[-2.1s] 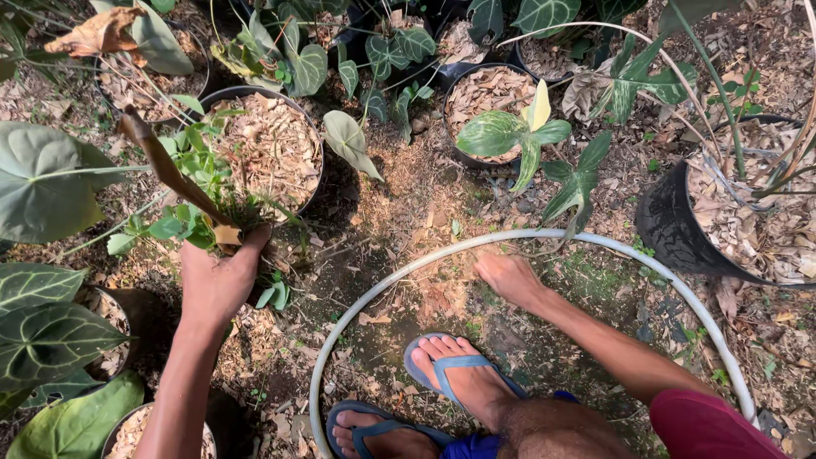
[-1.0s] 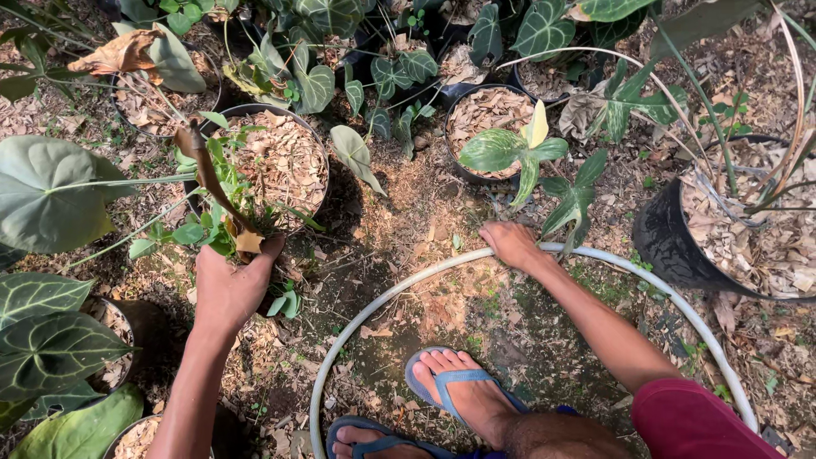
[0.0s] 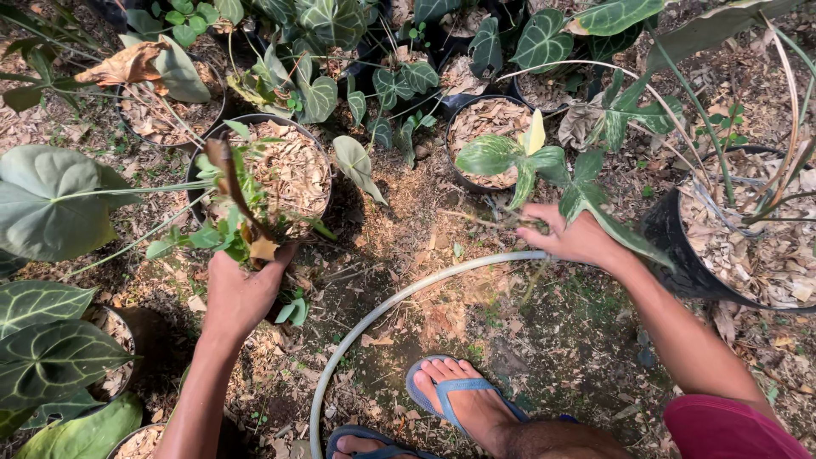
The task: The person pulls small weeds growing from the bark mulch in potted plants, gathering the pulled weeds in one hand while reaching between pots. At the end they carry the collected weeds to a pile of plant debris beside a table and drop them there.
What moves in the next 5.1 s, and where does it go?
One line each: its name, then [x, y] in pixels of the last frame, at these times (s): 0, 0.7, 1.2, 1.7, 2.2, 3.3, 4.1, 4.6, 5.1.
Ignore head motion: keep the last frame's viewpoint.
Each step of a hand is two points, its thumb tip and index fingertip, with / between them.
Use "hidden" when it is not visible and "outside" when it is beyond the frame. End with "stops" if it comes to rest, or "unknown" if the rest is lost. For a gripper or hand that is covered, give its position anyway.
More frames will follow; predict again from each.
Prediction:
bunch of weeds and dead leaves: [249, 227] [316, 238] [331, 238] [308, 231] [293, 229] [294, 237] stops
left hand: [288, 250]/[276, 245] [347, 250]/[340, 246] [370, 250]/[357, 243] [356, 245]/[354, 245] [344, 241]/[336, 238] [345, 246]/[338, 245] [341, 247]/[329, 241] [345, 249]/[339, 247] [345, 250]/[340, 247]
right hand: [523, 233]/[529, 228] [453, 215]/[453, 224] [392, 245]/[389, 254] [362, 287]/[354, 228] [452, 219]/[461, 222] [474, 235]/[487, 241] [465, 229]/[476, 235] [453, 252]/[469, 245] [481, 232]/[477, 246]

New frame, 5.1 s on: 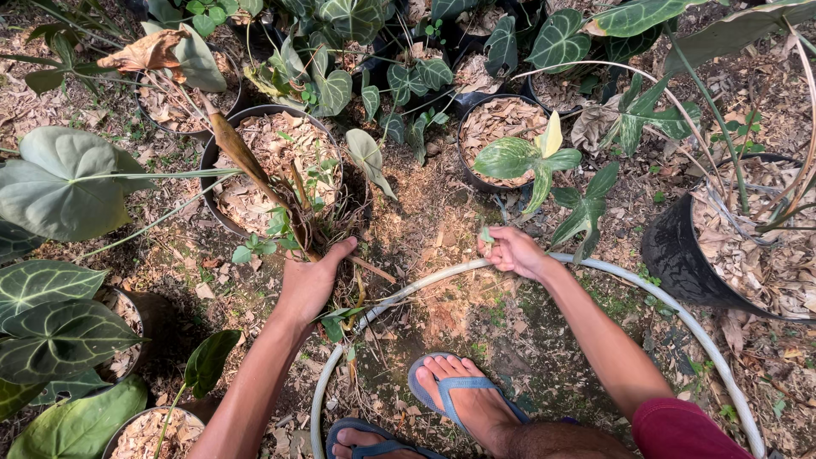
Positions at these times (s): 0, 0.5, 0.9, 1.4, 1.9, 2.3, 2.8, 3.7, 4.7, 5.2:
bunch of weeds and dead leaves: [301, 229] [317, 226] [295, 232] [312, 239] [307, 240] [304, 243] [303, 242] [306, 242] [324, 240] [311, 228]
small black pot with variegated plant: [505, 142] [505, 142] [505, 142] [505, 142] [505, 142] [505, 142] [505, 142] [507, 147] [488, 200] [491, 204]
blue-gray strip of plastic: hidden hidden hidden hidden [501, 205] [501, 205] [501, 205] [513, 236] [540, 250] [748, 240]
left hand: [352, 243]/[347, 240] [362, 242]/[359, 238] [348, 234]/[343, 233] [379, 254]/[371, 264] [369, 251]/[348, 245] [367, 253]/[353, 254] [368, 251]/[344, 243] [368, 250]/[349, 242] [380, 260]/[361, 252] [370, 243]/[352, 230]
right hand: [488, 232]/[483, 246] [459, 232]/[445, 244] [348, 272]/[337, 249] [443, 228]/[430, 236] [508, 210]/[535, 192] [523, 219]/[534, 232] [488, 206]/[518, 202] [501, 220]/[502, 209] [525, 253]/[528, 252] [739, 249]/[730, 257]

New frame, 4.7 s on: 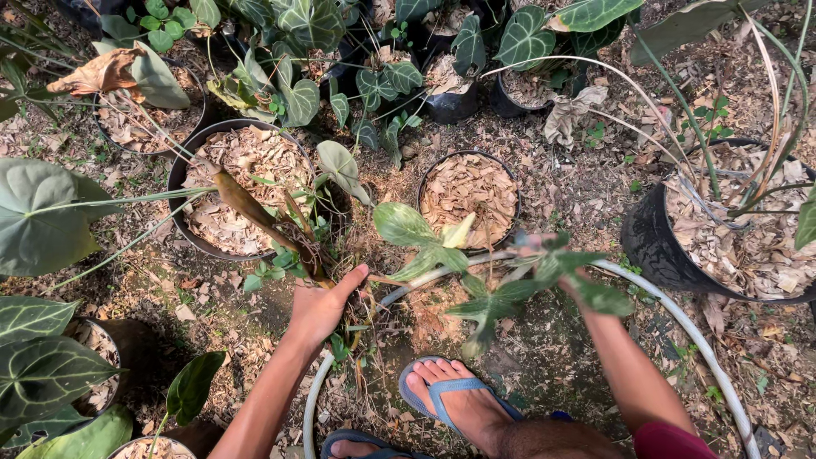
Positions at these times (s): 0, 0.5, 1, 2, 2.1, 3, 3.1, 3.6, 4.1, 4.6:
bunch of weeds and dead leaves: [306, 252] [291, 241] [227, 228] [244, 226] [224, 226] [191, 251] [192, 251] [191, 254] [181, 263] [160, 279]
small black pot with variegated plant: [468, 200] [470, 206] [470, 206] [470, 206] [470, 206] [477, 176] [490, 148] [475, 145] stops
blue-gray strip of plastic: [525, 245] [724, 223] [596, 118] [291, 255] [270, 260] [206, 284] [202, 286] [186, 287] [181, 301] [154, 310]
left hand: [364, 269]/[345, 261] [352, 252]/[333, 241] [306, 215]/[283, 208] [306, 215]/[311, 217] [300, 216]/[305, 211] [261, 227]/[262, 217] [259, 227]/[260, 218] [251, 230]/[252, 220] [246, 240]/[248, 233] [216, 265]/[208, 249]
right hand: [511, 249]/[514, 247] [716, 233]/[709, 241] [612, 148]/[583, 131] [309, 275]/[319, 247] [319, 290]/[318, 256] [507, 185]/[517, 186] [522, 174]/[526, 177] [500, 172]/[488, 183] [572, 161]/[583, 150] [563, 131]/[557, 132]

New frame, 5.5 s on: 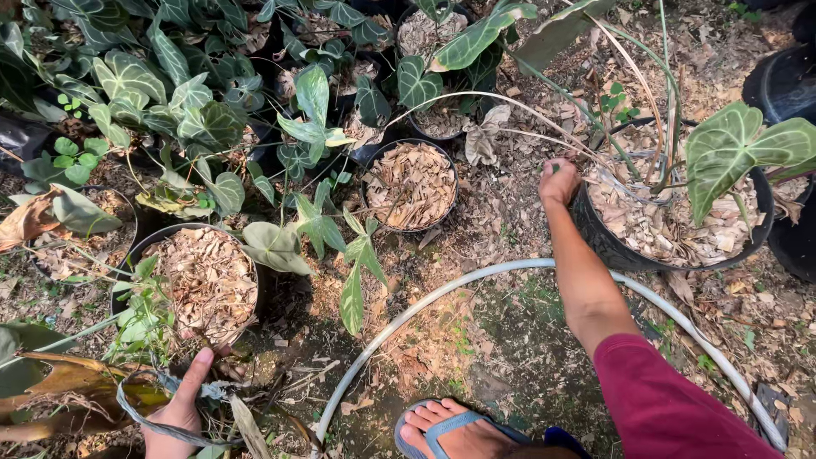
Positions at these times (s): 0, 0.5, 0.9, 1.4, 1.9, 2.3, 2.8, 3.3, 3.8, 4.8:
bunch of weeds and dead leaves: [140, 395] [248, 349] [411, 251] [412, 246] [399, 266] [400, 245] [389, 254] [328, 319] [322, 337] [393, 301]
large black pot with long-stemmed plant: [673, 195] [673, 195] [673, 195] [673, 195] [673, 195] [659, 197] [700, 84] [617, 46] [565, 22] outside
blue-gray strip of plastic: [153, 425] [254, 394] [445, 282] [441, 284] [408, 301] [405, 275] [393, 286] [339, 362] [329, 378] [414, 334]
left hand: [207, 355]/[202, 347] [307, 321]/[305, 298] [461, 249]/[450, 256] [462, 242]/[464, 249] [442, 264]/[438, 266] [438, 234]/[446, 239] [425, 240]/[435, 244] [371, 321]/[375, 306] [354, 343]/[365, 316] [438, 305]/[421, 311]
right hand: [547, 159]/[547, 158] [511, 196]/[506, 192] [535, 220]/[529, 210] [487, 271]/[479, 256] [683, 305]/[690, 294] [645, 273]/[645, 271] [725, 174]/[698, 156] unknown

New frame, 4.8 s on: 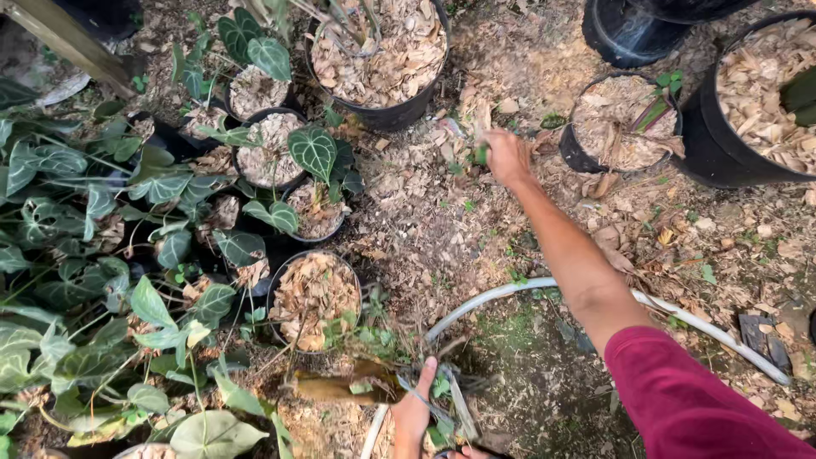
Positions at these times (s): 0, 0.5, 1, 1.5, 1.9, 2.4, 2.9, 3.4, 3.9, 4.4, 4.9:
bunch of weeds and dead leaves: [389, 376] [386, 376] [392, 351] [386, 358] [392, 358] [393, 355] [394, 341] [394, 326] [395, 329] [409, 303] [416, 280]
blue-gray strip of plastic: [423, 398] [422, 393] [420, 359] [410, 385] [415, 387] [416, 385] [418, 360] [404, 361] [405, 361] [433, 332] [452, 310]
left hand: [430, 361]/[422, 368] [428, 356]/[417, 362] [427, 328]/[421, 324] [423, 330]/[418, 340] [430, 332]/[424, 342] [431, 333]/[421, 339] [428, 314]/[423, 320] [423, 304]/[428, 301] [428, 309]/[435, 310] [446, 286]/[445, 288] [445, 277]/[438, 276]
right hand: [489, 153]/[481, 145] [484, 154]/[478, 155] [437, 306]/[433, 312] [462, 231]/[450, 218] [466, 204]/[465, 201] [448, 204]/[442, 201] [446, 290]/[443, 292] [545, 265]/[577, 230] [579, 252]/[620, 219] [527, 261]/[533, 229] [444, 282]/[456, 232]

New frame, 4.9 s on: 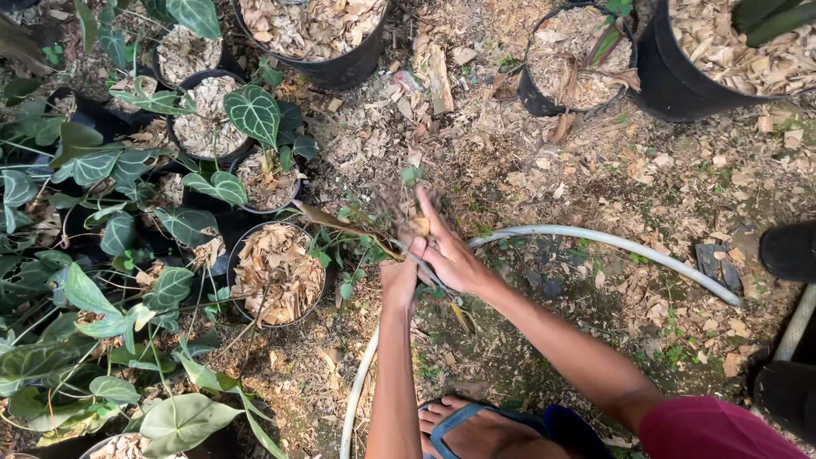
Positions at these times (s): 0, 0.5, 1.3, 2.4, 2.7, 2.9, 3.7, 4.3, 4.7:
bunch of weeds and dead leaves: [389, 245] [392, 245] [377, 247] [394, 247] [396, 266] [378, 292] [391, 313] [391, 279] [389, 285]
blue-gray strip of plastic: [427, 270] [415, 272] [392, 275] [413, 273] [406, 295] [394, 328] [420, 339] [422, 301] [418, 316]
pale flat piece of bark: [439, 79] [439, 79] [439, 79] [439, 79] [439, 79] [439, 79] [437, 88] [415, 249] [402, 273]
left hand: [417, 238]/[412, 239] [428, 231]/[416, 227] [411, 240]/[399, 238] [425, 243]/[422, 244] [424, 258]/[400, 263] [414, 289]/[406, 286] [432, 308]/[422, 304] [426, 270]/[410, 275] [432, 281]/[419, 275]
right hand: [413, 243]/[422, 191] [446, 228]/[458, 188] [628, 150]/[635, 144] [438, 252]/[421, 218] [467, 235]/[452, 213] [502, 183]/[499, 165] [448, 111]/[445, 98] [459, 260]/[434, 228] [453, 297]/[426, 267]

